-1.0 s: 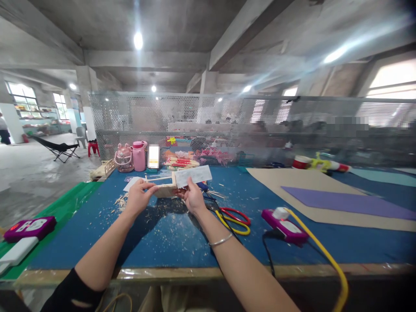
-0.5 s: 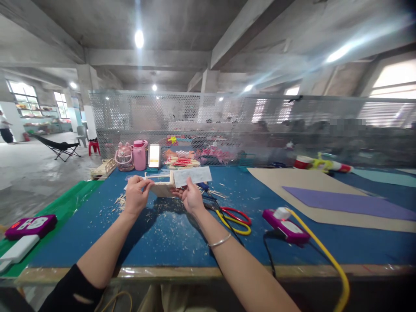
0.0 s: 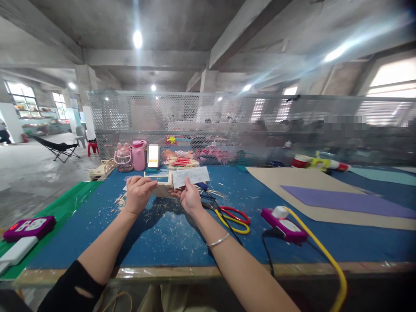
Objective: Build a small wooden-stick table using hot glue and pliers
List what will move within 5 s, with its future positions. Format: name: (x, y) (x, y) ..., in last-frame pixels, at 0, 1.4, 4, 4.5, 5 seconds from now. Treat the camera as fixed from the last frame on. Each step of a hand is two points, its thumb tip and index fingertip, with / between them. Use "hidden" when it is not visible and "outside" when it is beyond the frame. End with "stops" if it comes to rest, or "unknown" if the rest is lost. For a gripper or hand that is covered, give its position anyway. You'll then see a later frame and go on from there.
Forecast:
small wooden-stick table: (162, 186) (160, 187) hidden (155, 179) hidden
white and orange sandpaper strip: (190, 176) (190, 177) (153, 198) (160, 189) (158, 186)
left hand: (157, 184)/(157, 183) (142, 176)/(147, 182) unknown
right hand: (183, 176)/(176, 178) (185, 177)/(175, 176) (162, 195)/(153, 186) (165, 193)/(157, 182) (161, 195)/(153, 182)

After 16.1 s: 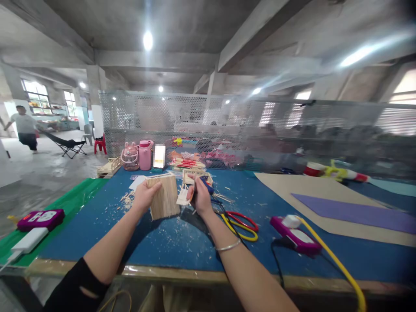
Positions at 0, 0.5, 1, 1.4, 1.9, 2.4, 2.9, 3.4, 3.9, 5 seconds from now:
small wooden-stick table: (163, 197) (163, 192) (164, 193) (166, 193) (167, 190) (170, 189) (163, 191) (163, 181) stops
white and orange sandpaper strip: (184, 196) (176, 205) (175, 208) (175, 208) (174, 207) (183, 203) (184, 195) (175, 208) (172, 213) (170, 197)
left hand: (162, 183)/(160, 182) (161, 183)/(154, 183) (160, 176)/(160, 179) (165, 180)/(168, 176) (161, 184)/(166, 174) (159, 183)/(156, 179) (164, 185)/(163, 183) (162, 186)/(163, 185) (159, 184)/(160, 180) (161, 193)/(163, 196)
right hand: (193, 178)/(183, 176) (173, 193)/(173, 198) (172, 196)/(174, 202) (172, 196)/(173, 202) (171, 196)/(176, 203) (182, 184)/(181, 195) (186, 181)/(182, 186) (176, 198)/(168, 180) (174, 200)/(163, 182) (167, 197)/(165, 189)

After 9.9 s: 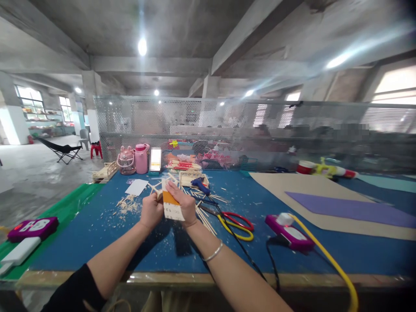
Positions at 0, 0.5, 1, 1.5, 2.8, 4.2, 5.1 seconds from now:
white and orange sandpaper strip: (172, 200) (170, 203) (170, 203) (165, 208) (164, 211) (167, 206) (162, 212)

